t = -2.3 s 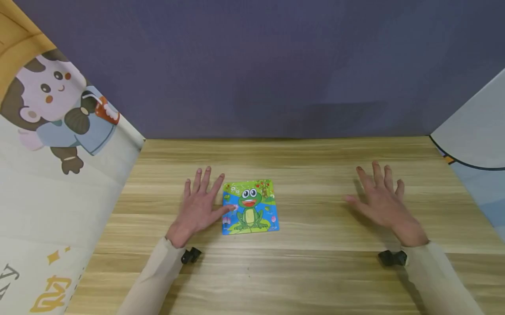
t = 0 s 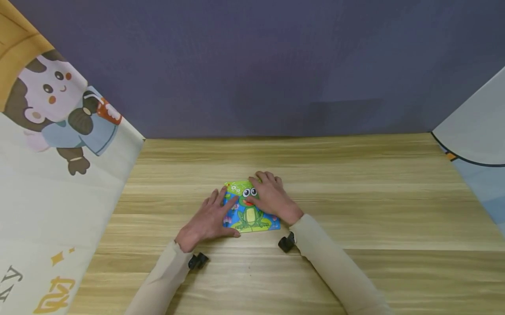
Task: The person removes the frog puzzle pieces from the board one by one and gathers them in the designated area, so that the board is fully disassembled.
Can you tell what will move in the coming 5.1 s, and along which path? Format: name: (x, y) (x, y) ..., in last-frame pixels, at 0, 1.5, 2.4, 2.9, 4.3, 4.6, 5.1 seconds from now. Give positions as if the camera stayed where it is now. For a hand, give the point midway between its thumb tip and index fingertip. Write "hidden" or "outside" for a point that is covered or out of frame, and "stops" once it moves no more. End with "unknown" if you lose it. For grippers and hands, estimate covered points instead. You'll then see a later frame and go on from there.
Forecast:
green and blue puzzle piece with white flower: (236, 192) (236, 192) (238, 186) (234, 188) (240, 185) (242, 181) (267, 172)
right hand: (248, 189) (245, 185) (237, 187) (234, 188) (240, 180) (244, 175) (272, 163)

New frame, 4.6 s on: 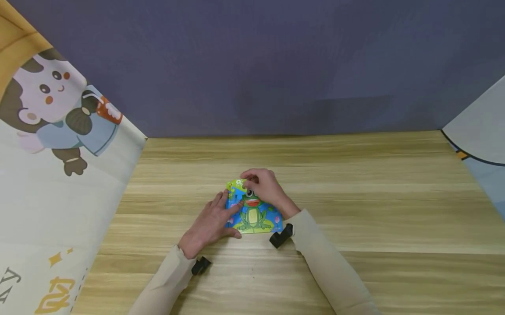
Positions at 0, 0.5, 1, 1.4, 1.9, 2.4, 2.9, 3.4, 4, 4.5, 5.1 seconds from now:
green and blue puzzle piece with white flower: (241, 187) (268, 178) (289, 177) (300, 183) (312, 184) (317, 179) (317, 176) stops
right hand: (243, 181) (272, 170) (296, 169) (308, 175) (320, 175) (325, 171) (325, 166) (327, 165) (317, 164) (288, 174) (257, 186)

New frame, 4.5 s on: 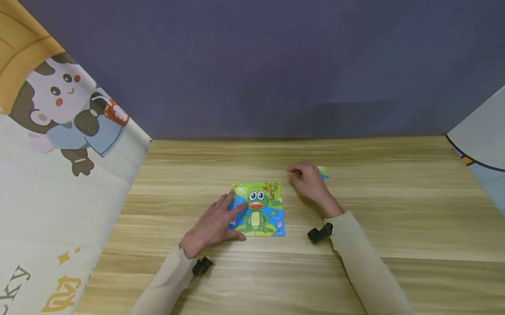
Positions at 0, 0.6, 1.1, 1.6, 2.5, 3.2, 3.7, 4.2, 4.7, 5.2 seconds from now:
puzzle piece with frog eyes: (256, 193) (256, 193) (256, 193) (256, 193) (254, 190) (257, 189) (255, 188) (252, 194) (262, 184) (281, 172)
right hand: (291, 173) (261, 185) (251, 188) (246, 193) (248, 194) (253, 190) (258, 183) (257, 189) (267, 178) (286, 165)

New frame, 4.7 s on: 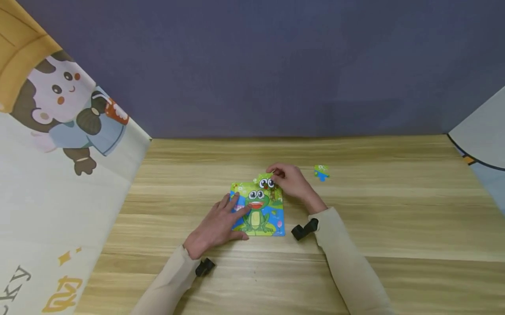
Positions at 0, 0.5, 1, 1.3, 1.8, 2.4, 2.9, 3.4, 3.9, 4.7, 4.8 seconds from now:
puzzle piece with frog eyes: (265, 181) (285, 168) (297, 164) (302, 171) (313, 169) (327, 168) (336, 160) (346, 155) (354, 158) (356, 145) (356, 146)
left hand: (253, 223) (258, 217) (256, 217) (253, 223) (253, 222) (256, 222) (258, 217) (261, 214) (263, 216) (266, 208) (267, 208)
right hand: (271, 175) (289, 162) (302, 159) (309, 164) (320, 161) (334, 161) (342, 154) (352, 150) (358, 152) (357, 144) (357, 144)

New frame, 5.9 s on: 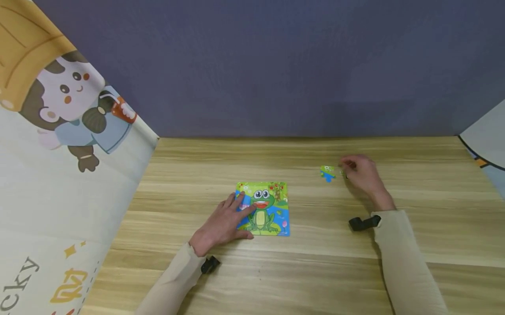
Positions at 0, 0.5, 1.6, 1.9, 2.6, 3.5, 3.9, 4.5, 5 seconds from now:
left hand: (258, 223) (257, 229) (260, 231) (259, 231) (268, 222) (268, 222) (268, 222) (269, 215) unknown
right hand: (346, 163) (331, 172) (279, 187) (269, 190) (270, 193) (270, 198) (271, 197) stops

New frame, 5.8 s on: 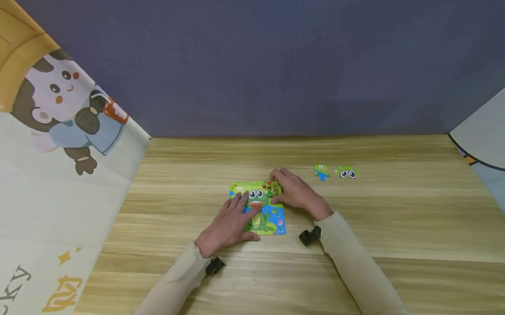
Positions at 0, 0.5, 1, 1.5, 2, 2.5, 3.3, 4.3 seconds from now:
green puzzle piece with tree pattern: (274, 189) (273, 184) (285, 173) (296, 160) (310, 154) (321, 151) (334, 137) (353, 142)
right hand: (272, 193) (273, 184) (286, 165) (299, 151) (313, 144) (325, 141) (339, 128) (359, 131)

